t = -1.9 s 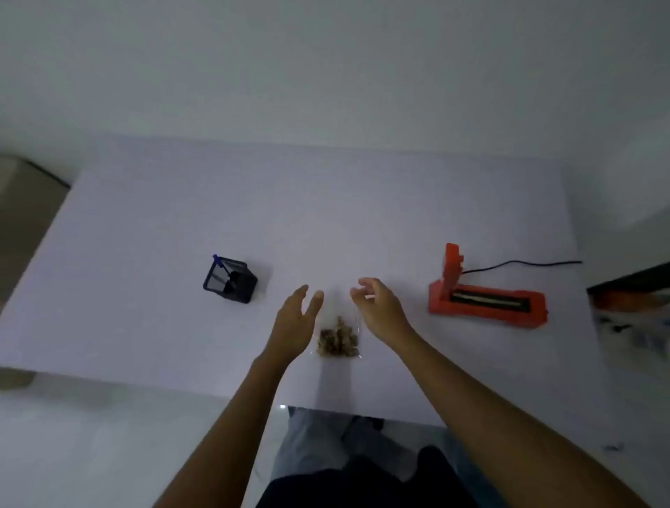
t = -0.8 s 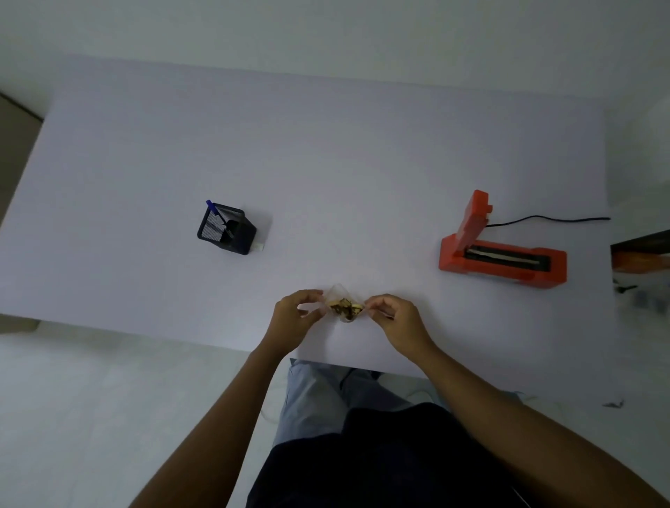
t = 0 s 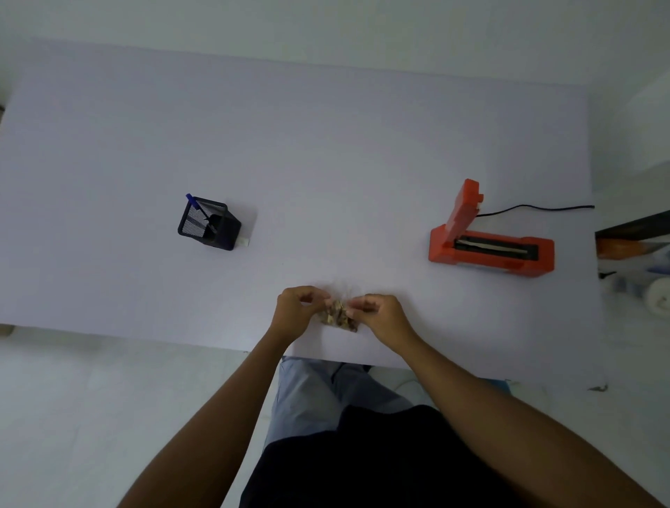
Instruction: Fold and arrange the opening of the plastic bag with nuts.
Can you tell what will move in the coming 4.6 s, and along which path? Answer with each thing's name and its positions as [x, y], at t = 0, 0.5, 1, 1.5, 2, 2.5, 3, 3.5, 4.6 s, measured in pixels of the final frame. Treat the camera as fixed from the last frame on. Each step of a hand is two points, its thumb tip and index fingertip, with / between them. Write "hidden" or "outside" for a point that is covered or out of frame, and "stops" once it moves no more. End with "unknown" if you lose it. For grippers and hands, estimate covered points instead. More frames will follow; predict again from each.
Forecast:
clear plastic bag of nuts: [338, 312] [334, 311] [345, 309] [355, 303] [353, 312] [348, 303] [345, 301] [349, 304] [350, 304]
left hand: [328, 302]/[328, 302] [321, 294]/[318, 298] [333, 306]/[328, 299] [370, 321]/[343, 305] [378, 344]/[352, 296] [378, 348]/[359, 297] [378, 348]/[359, 297] [380, 350]/[363, 296] [381, 350]/[365, 299]
right hand: [350, 312]/[350, 304] [354, 302]/[355, 303] [352, 298]/[357, 300] [377, 276]/[374, 289] [352, 275]/[341, 284] [368, 250]/[354, 257] [336, 246]/[327, 256] [364, 274]/[349, 283] [356, 257]/[344, 268]

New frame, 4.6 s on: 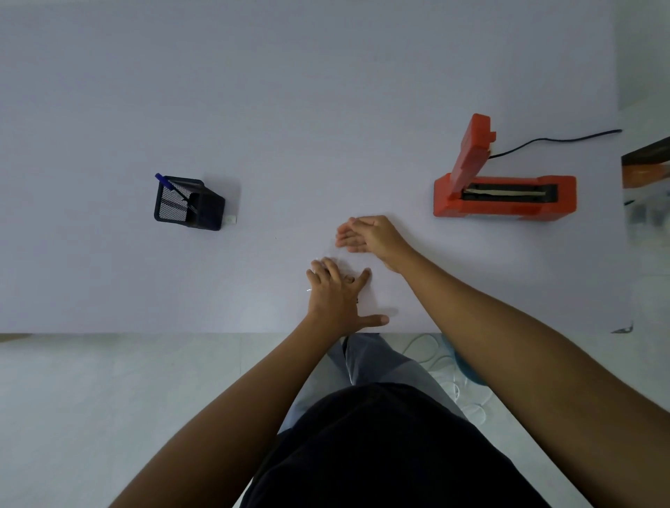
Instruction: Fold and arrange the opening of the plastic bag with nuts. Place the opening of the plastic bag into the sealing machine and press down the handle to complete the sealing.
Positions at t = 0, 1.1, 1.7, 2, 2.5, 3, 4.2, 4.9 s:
clear plastic bag of nuts: [350, 273] [338, 285] [350, 271] [403, 260] [497, 253] [510, 233] [508, 225] [507, 226]
left hand: [388, 318]/[366, 265] [337, 289]/[321, 260] [343, 251]/[346, 258] [397, 235]/[398, 241] [488, 230]/[489, 237] [495, 204]/[494, 218] [488, 201]/[492, 210] [446, 194]/[436, 202]
right hand: [351, 222]/[340, 235] [355, 266]/[361, 266] [374, 262]/[373, 260] [420, 259]/[412, 252] [515, 243]/[503, 243] [525, 216]/[513, 224] [519, 207]/[508, 215] [518, 209]/[510, 218]

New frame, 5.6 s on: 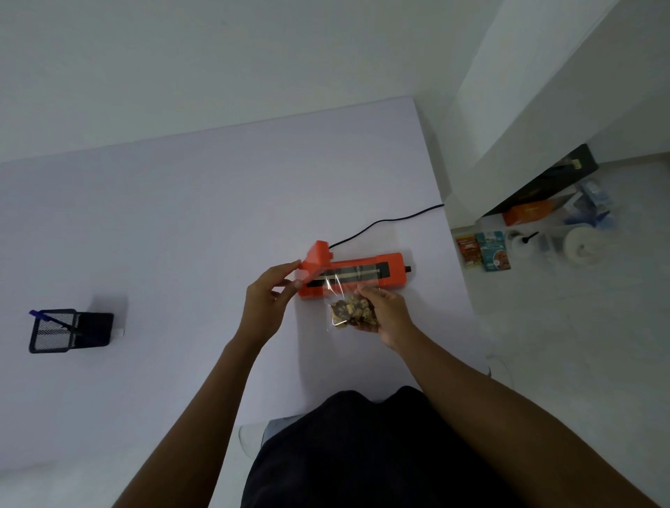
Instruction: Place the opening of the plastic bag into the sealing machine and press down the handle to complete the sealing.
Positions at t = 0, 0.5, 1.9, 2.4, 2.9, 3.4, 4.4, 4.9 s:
left hand: [297, 283]/[298, 264] [317, 283]/[313, 260] [330, 280]/[330, 267] [331, 280]/[329, 266] [332, 281]/[330, 266] [332, 281]/[329, 264] [329, 285]/[326, 266] [276, 285]/[282, 273]
right hand: [355, 290]/[354, 298] [358, 288]/[359, 298] [394, 262]/[361, 286] [395, 260]/[360, 292] [396, 259]/[364, 290] [394, 263]/[359, 296] [367, 287]/[360, 295] [365, 296]/[361, 300]

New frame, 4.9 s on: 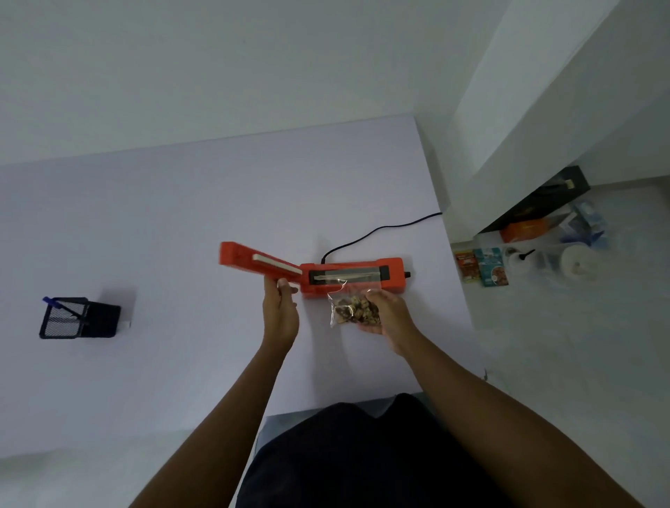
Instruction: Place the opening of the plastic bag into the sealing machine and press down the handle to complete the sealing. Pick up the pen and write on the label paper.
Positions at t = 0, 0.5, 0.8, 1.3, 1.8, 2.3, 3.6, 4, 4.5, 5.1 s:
clear plastic bag of nuts: [354, 304] [355, 304] [355, 301] [353, 298] [354, 293] [365, 278] [174, 344] [158, 342] [186, 339] [157, 338]
left hand: [281, 278]/[287, 268] [325, 299]/[332, 306] [334, 290]/[337, 292] [332, 281]/[330, 280] [338, 275]/[337, 271] [359, 275]/[364, 275] [155, 326]/[169, 330] [148, 328]/[154, 332] [170, 327]/[176, 325] [106, 312]/[104, 306]
right hand: [366, 294]/[361, 299] [367, 292]/[363, 293] [373, 288]/[367, 291] [386, 284]/[389, 259] [385, 284]/[393, 257] [384, 285]/[393, 258] [214, 319]/[204, 327] [194, 326]/[188, 332] [213, 323]/[212, 331] [171, 301]/[171, 301]

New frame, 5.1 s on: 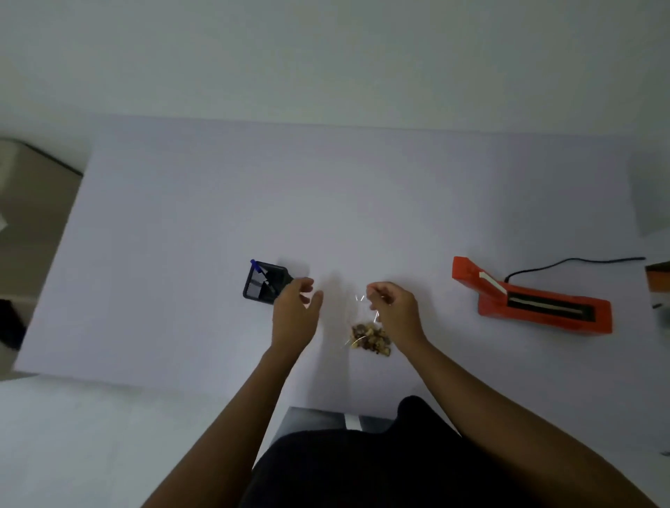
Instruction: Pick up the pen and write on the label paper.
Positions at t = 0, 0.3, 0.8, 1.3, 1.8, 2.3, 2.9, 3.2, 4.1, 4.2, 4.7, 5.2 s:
clear plastic bag of nuts: [368, 329] [354, 326] stops
blue marker pen: [263, 274] [263, 274] [255, 266] [289, 262] [286, 274] [346, 268] [292, 310] [295, 307] [310, 291] [304, 290] [299, 305] [302, 305]
black mesh pen holder: [267, 284] [267, 284] [258, 281] [249, 255] stops
small blue pen cap: hidden hidden hidden hidden [250, 290] [240, 287] [246, 303] [244, 307] hidden hidden hidden hidden
left hand: [319, 290]/[312, 283] [250, 281]/[240, 273] [242, 284]/[235, 299] [223, 257]/[222, 269] [256, 290]/[248, 301] [240, 276]/[216, 301] [243, 302]/[241, 310] [242, 307]/[241, 314] [280, 303]/[278, 305] [279, 305]/[280, 305] [275, 316]/[280, 309] [276, 308]/[281, 304]
right hand: [371, 292]/[368, 292] [299, 279]/[297, 278] [262, 283]/[254, 279] [285, 268]/[293, 247] [280, 260]/[267, 278] [339, 261]/[333, 268] [285, 295]/[275, 315] [289, 292]/[278, 311] [300, 275]/[292, 285] [291, 275]/[286, 284] [286, 294]/[281, 306] [290, 294]/[286, 307]

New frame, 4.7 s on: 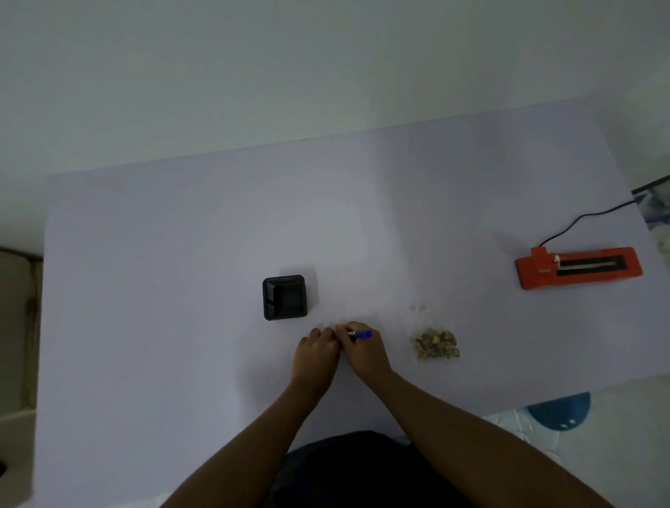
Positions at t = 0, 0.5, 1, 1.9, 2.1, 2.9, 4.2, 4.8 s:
right hand: [339, 327]/[337, 340] [342, 325]/[341, 340] [343, 326]/[341, 337] [348, 328]/[346, 340] [351, 325]/[349, 340] [347, 328]/[345, 341] [351, 333]/[350, 345] [345, 326]/[341, 335]

